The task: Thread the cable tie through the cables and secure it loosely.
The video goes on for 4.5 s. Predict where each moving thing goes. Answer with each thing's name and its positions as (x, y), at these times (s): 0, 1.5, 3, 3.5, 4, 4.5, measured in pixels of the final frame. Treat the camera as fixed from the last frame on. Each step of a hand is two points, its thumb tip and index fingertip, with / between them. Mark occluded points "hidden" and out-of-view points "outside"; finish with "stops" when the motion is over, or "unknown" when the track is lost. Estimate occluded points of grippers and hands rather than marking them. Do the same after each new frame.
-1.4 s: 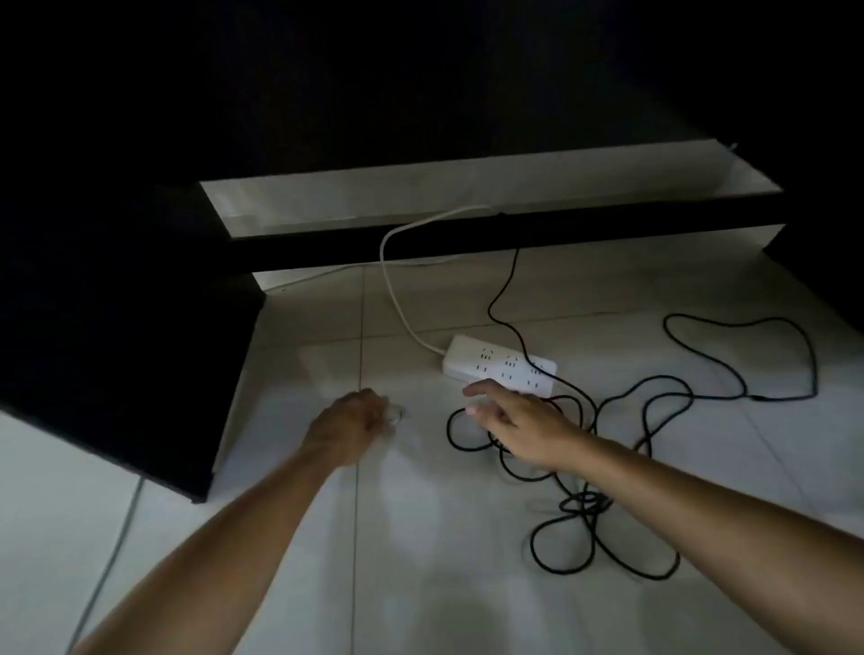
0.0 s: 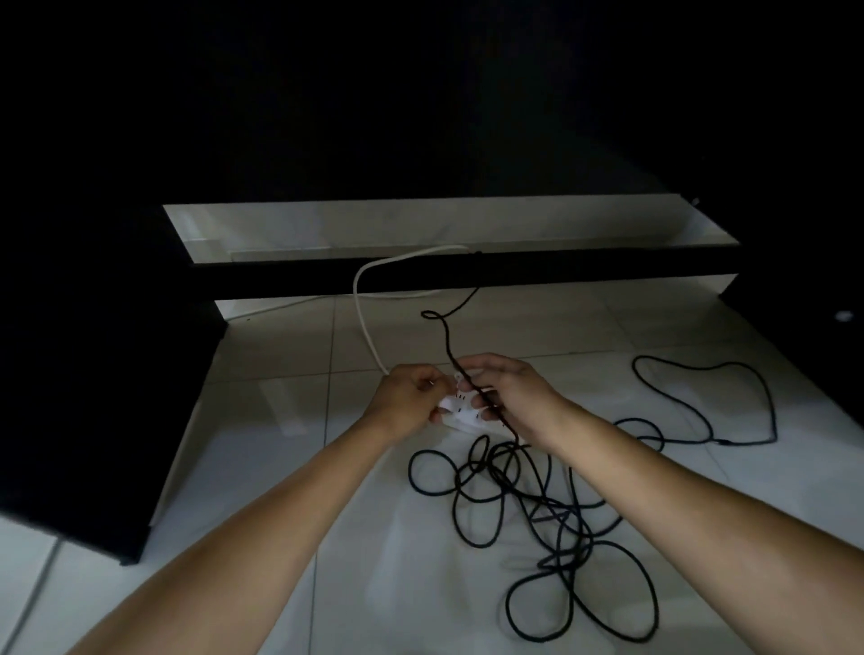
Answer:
white cable tie: (450, 400) (426, 379) (420, 378) (417, 375) (412, 382) (410, 382)
long black cable: (533, 493) (525, 499) (512, 501) stops
left hand: (449, 380)/(456, 392) (429, 354)/(442, 356) (429, 352)/(435, 357) (423, 344)/(434, 349) (420, 348)/(434, 351) (419, 351)/(432, 353)
right hand: (474, 382)/(453, 366) (455, 338)/(442, 339) (445, 358)/(441, 354) (441, 342)/(435, 345) (437, 347)/(432, 347) (436, 358)/(431, 358)

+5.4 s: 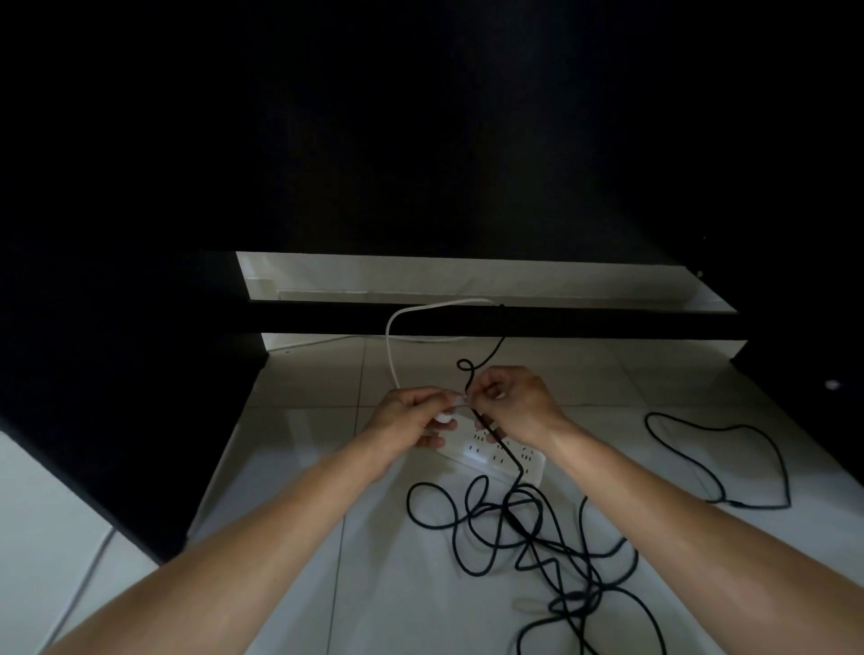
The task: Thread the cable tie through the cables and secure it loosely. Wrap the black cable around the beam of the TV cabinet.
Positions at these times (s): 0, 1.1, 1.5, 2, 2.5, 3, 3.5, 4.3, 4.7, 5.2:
white cable tie: (452, 408) (472, 408) (474, 419) (473, 410) (460, 396) (475, 390) (477, 408) (472, 462) stops
long black cable: (524, 529) (525, 531) (523, 533) (522, 532) (523, 530) (521, 532) (530, 539) (543, 552) (543, 561) (575, 568)
left hand: (458, 394)/(467, 395) (457, 403)/(462, 402) (456, 400)/(459, 400) (453, 392)/(457, 394) (451, 395)/(458, 396) (451, 388)/(456, 389) (461, 403)/(474, 414) (497, 500)/(497, 500) (503, 526)/(511, 515) (544, 535)/(540, 496)
right hand: (471, 395)/(469, 399) (462, 402)/(462, 403) (455, 400)/(458, 402) (466, 389)/(462, 401) (462, 392)/(456, 396) (463, 388)/(458, 395) (468, 407)/(477, 416) (562, 540)/(562, 516) (566, 628)/(569, 610) (622, 592)/(608, 579)

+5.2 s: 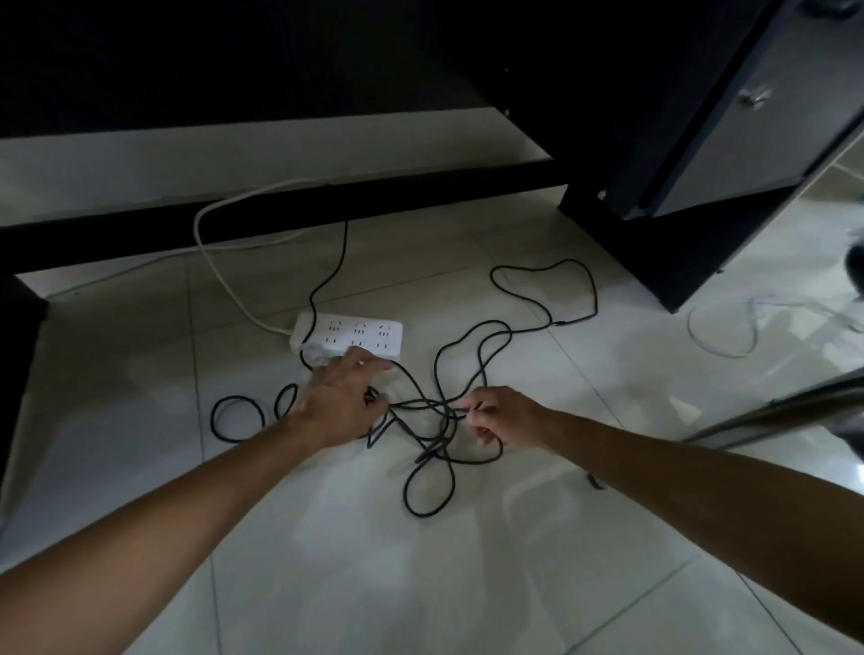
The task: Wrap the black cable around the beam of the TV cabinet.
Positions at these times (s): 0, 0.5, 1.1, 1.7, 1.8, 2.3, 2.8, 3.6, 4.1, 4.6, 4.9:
long black cable: (429, 412) (449, 406) (442, 413) (431, 398) (416, 396) (334, 398) (309, 399) (310, 407) (325, 404) (318, 401) (311, 398)
left hand: (390, 394)/(389, 363) (506, 337)/(505, 308) (463, 341)/(476, 335) (423, 321)/(430, 310) (415, 296)/(408, 279) (258, 227)/(285, 256) (54, 128)/(124, 155) (135, 139)/(188, 189) (39, 125)/(110, 127) (114, 184)/(170, 184) (184, 206)/(237, 226)
right hand: (469, 417)/(460, 411) (538, 319)/(543, 327) (553, 326)/(557, 326) (442, 272)/(448, 279) (391, 257)/(397, 265) (242, 157)/(267, 185) (305, 315)/(318, 310) (229, 124)/(240, 158) (295, 251)/(293, 249) (238, 257)/(250, 272) (192, 195)/(208, 224)

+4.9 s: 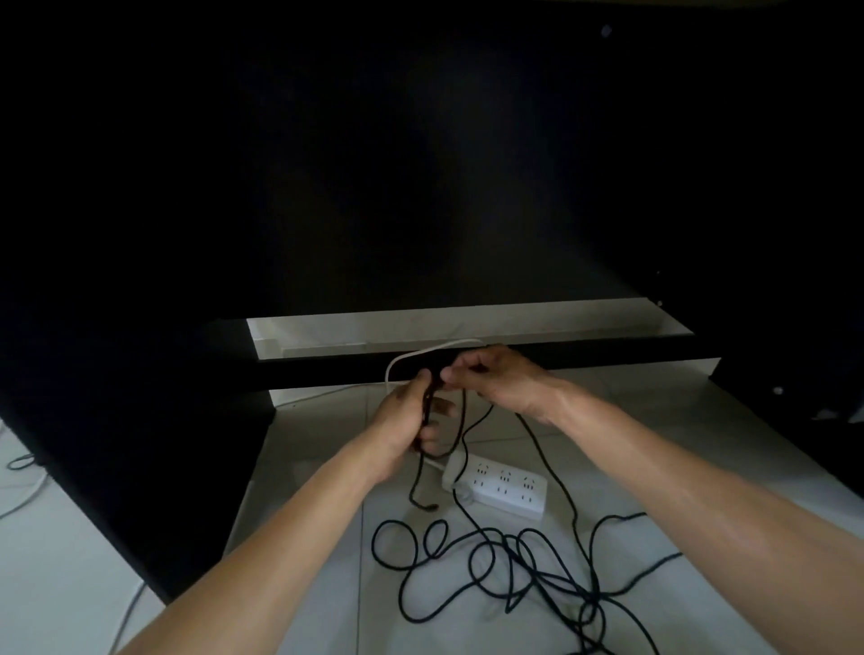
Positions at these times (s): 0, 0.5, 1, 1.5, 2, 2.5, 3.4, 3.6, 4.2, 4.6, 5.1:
long black cable: (506, 544) (509, 540) (511, 541) (509, 541) (509, 540) (507, 541) (485, 539) (476, 538) (478, 545) (475, 528) (465, 509)
left hand: (429, 371)/(455, 386) (443, 369)/(469, 404) (438, 372)/(460, 380) (452, 373)/(465, 380) (418, 374)/(439, 364) (458, 384)/(478, 420) (428, 367)/(443, 377) (439, 360)/(443, 377) (400, 365)/(406, 369) (436, 374)/(437, 398) (374, 335)/(385, 347)
right hand: (440, 367)/(442, 385) (447, 357)/(453, 374) (483, 332)/(487, 361) (466, 368)/(467, 374) (461, 375)/(461, 387) (473, 368)/(461, 371) (457, 378)/(447, 395) (444, 393)/(436, 415) (478, 460)/(485, 475) (463, 394)/(470, 409) (501, 317)/(511, 322)

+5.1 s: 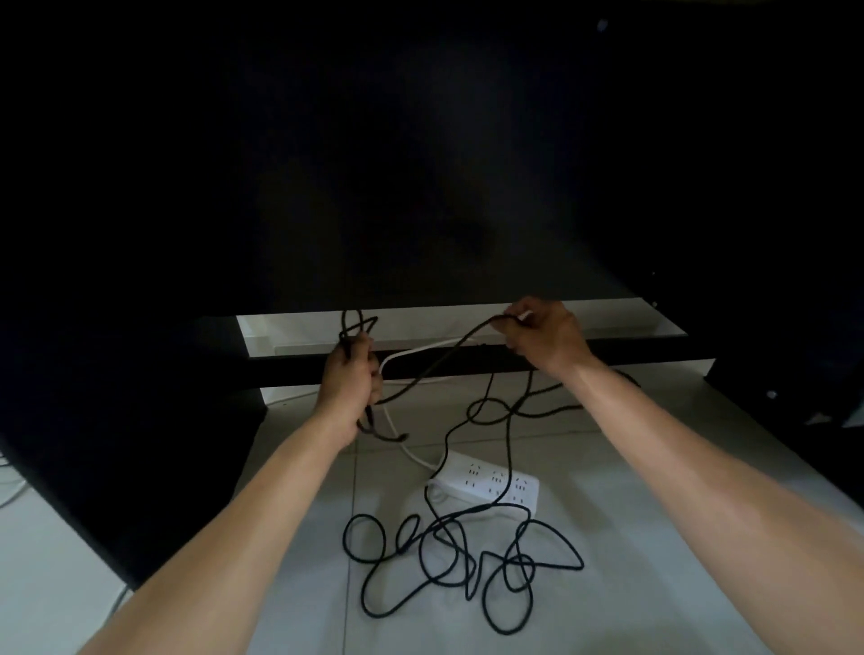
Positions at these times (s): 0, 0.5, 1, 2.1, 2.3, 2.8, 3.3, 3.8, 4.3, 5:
long black cable: (452, 513) (454, 507) (453, 504) (453, 464) (456, 466) (458, 464) (431, 470) (438, 480) (442, 468) (464, 448)
left hand: (363, 335)/(374, 346) (449, 343)/(441, 370) (428, 343)/(440, 368) (487, 401)/(494, 392) (485, 396)/(497, 390) (480, 400)/(496, 421) (424, 360)/(431, 372) (391, 375)/(387, 396) (414, 364)/(406, 389) (488, 392)/(488, 389)
right hand: (492, 318)/(502, 323) (463, 350)/(457, 363) (481, 340)/(463, 354) (464, 347)/(454, 362) (468, 341)/(460, 352) (459, 348)/(454, 349) (418, 416)/(397, 456) (474, 417)/(478, 429) (512, 361)/(512, 371) (487, 337)/(482, 335)

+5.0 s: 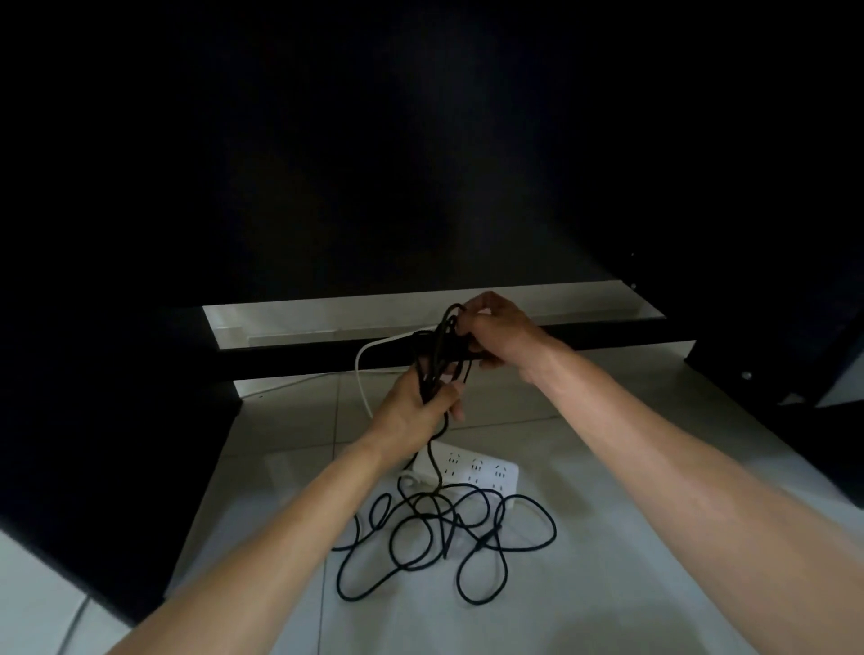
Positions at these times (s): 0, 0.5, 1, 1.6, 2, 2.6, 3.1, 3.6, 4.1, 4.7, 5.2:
long black cable: (435, 439) (442, 451) (430, 454) (426, 456) (393, 438) (382, 455) (392, 447) (386, 444) (374, 442) (378, 455) (401, 449)
left hand: (459, 381)/(460, 378) (478, 398)/(485, 399) (461, 369)/(470, 388) (430, 355)/(442, 389) (373, 338)/(389, 364) (341, 346)/(357, 371) (377, 355)/(425, 379) (415, 365)/(424, 361) (401, 363)/(415, 361) (420, 390)/(409, 410) (432, 389)/(429, 413)
right hand: (458, 323)/(454, 322) (464, 320)/(449, 318) (438, 320)/(419, 331) (450, 315)/(430, 326) (420, 377)/(404, 455) (483, 345)/(483, 349) (395, 320)/(384, 311) (379, 328)/(368, 325) (380, 316)/(395, 295) (357, 369)/(369, 375) (377, 350)/(379, 377)

